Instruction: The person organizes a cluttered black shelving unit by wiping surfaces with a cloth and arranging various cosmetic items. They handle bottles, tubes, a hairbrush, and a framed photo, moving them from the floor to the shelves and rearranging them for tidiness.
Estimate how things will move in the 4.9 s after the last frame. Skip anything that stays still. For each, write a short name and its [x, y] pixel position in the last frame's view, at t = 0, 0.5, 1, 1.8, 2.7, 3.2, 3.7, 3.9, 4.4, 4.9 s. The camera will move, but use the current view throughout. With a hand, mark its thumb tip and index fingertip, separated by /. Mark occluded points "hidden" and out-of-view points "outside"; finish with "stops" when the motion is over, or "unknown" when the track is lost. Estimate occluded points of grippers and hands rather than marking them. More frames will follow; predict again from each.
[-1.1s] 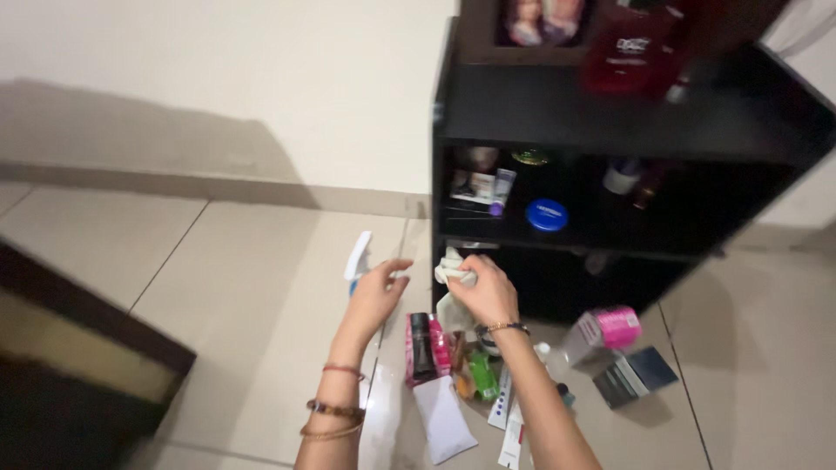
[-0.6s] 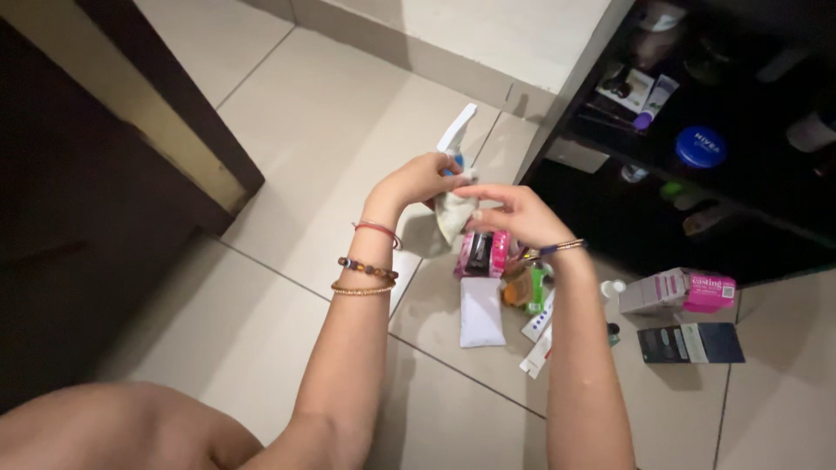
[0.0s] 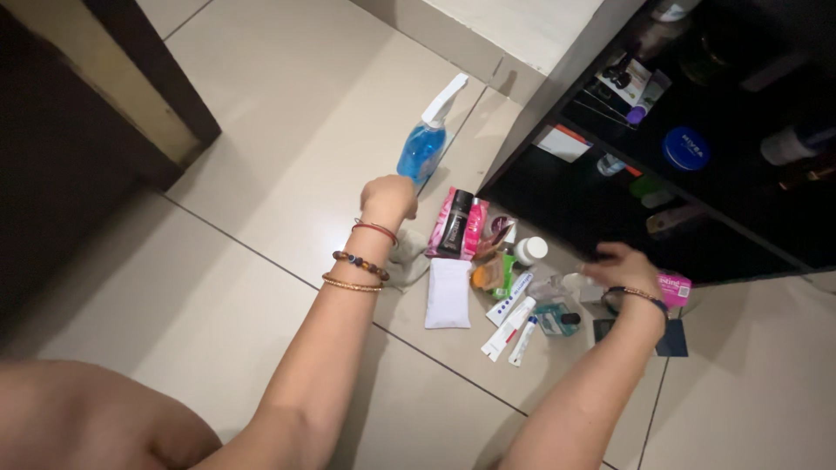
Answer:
pale cleaning cloth: [406, 258] [370, 246] stops
clear bottle with white nozzle: [562, 287] [570, 275] [664, 242] [674, 233] [683, 230] stops
pink hair dye box: [660, 290] [660, 290] [660, 290] [660, 290] [617, 250] [609, 226] [596, 218] [597, 215] [591, 196] [550, 150]
left hand: [407, 208]/[403, 203] [479, 215]/[473, 210] [483, 221]/[481, 213] [502, 243]/[507, 231] [498, 233]/[502, 226] [496, 230]/[498, 223] [495, 228]/[493, 220] [493, 228]/[493, 220] [489, 226]/[490, 215] [482, 219]/[481, 208]
right hand: [582, 270]/[602, 249] [590, 268]/[594, 254] [679, 238]/[708, 230] [676, 235]/[715, 233] [644, 247]/[660, 243] [626, 225]/[652, 206] [612, 215]/[627, 205] [608, 216]/[656, 194] [591, 202]/[625, 184] [564, 153]/[578, 136]

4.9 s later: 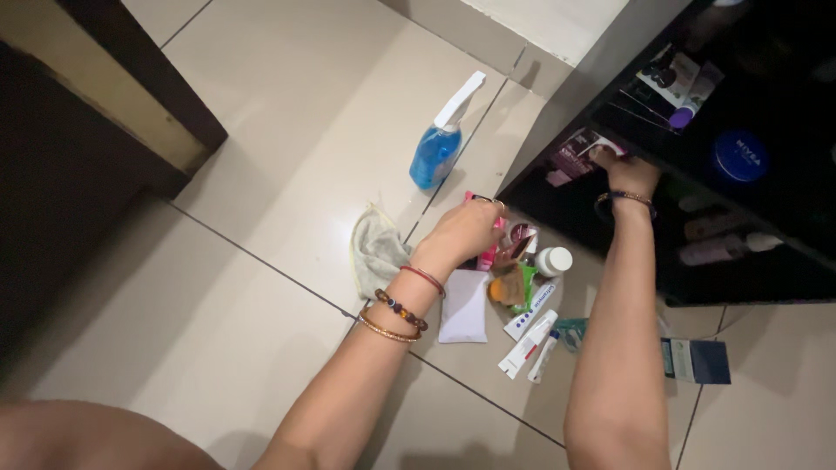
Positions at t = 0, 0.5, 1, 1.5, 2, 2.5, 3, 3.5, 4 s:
dark blue box: [690, 360] [690, 360] [690, 360] [688, 342] [583, 202] [564, 169] stops
left hand: [499, 231]/[498, 218] [494, 229]/[499, 213] [503, 231]/[506, 217] [508, 235]/[514, 223] [507, 227]/[508, 218] [491, 225]/[495, 217] [482, 236]/[488, 226] [496, 245]/[504, 230] [523, 251]/[537, 244]
right hand: [593, 155]/[610, 136] [586, 137]/[590, 130] [658, 329]/[721, 323] [661, 329]/[713, 323] [565, 206]/[602, 169] [558, 176]/[591, 137] [580, 226]/[595, 205] [565, 282]/[580, 254] [541, 281]/[559, 263]

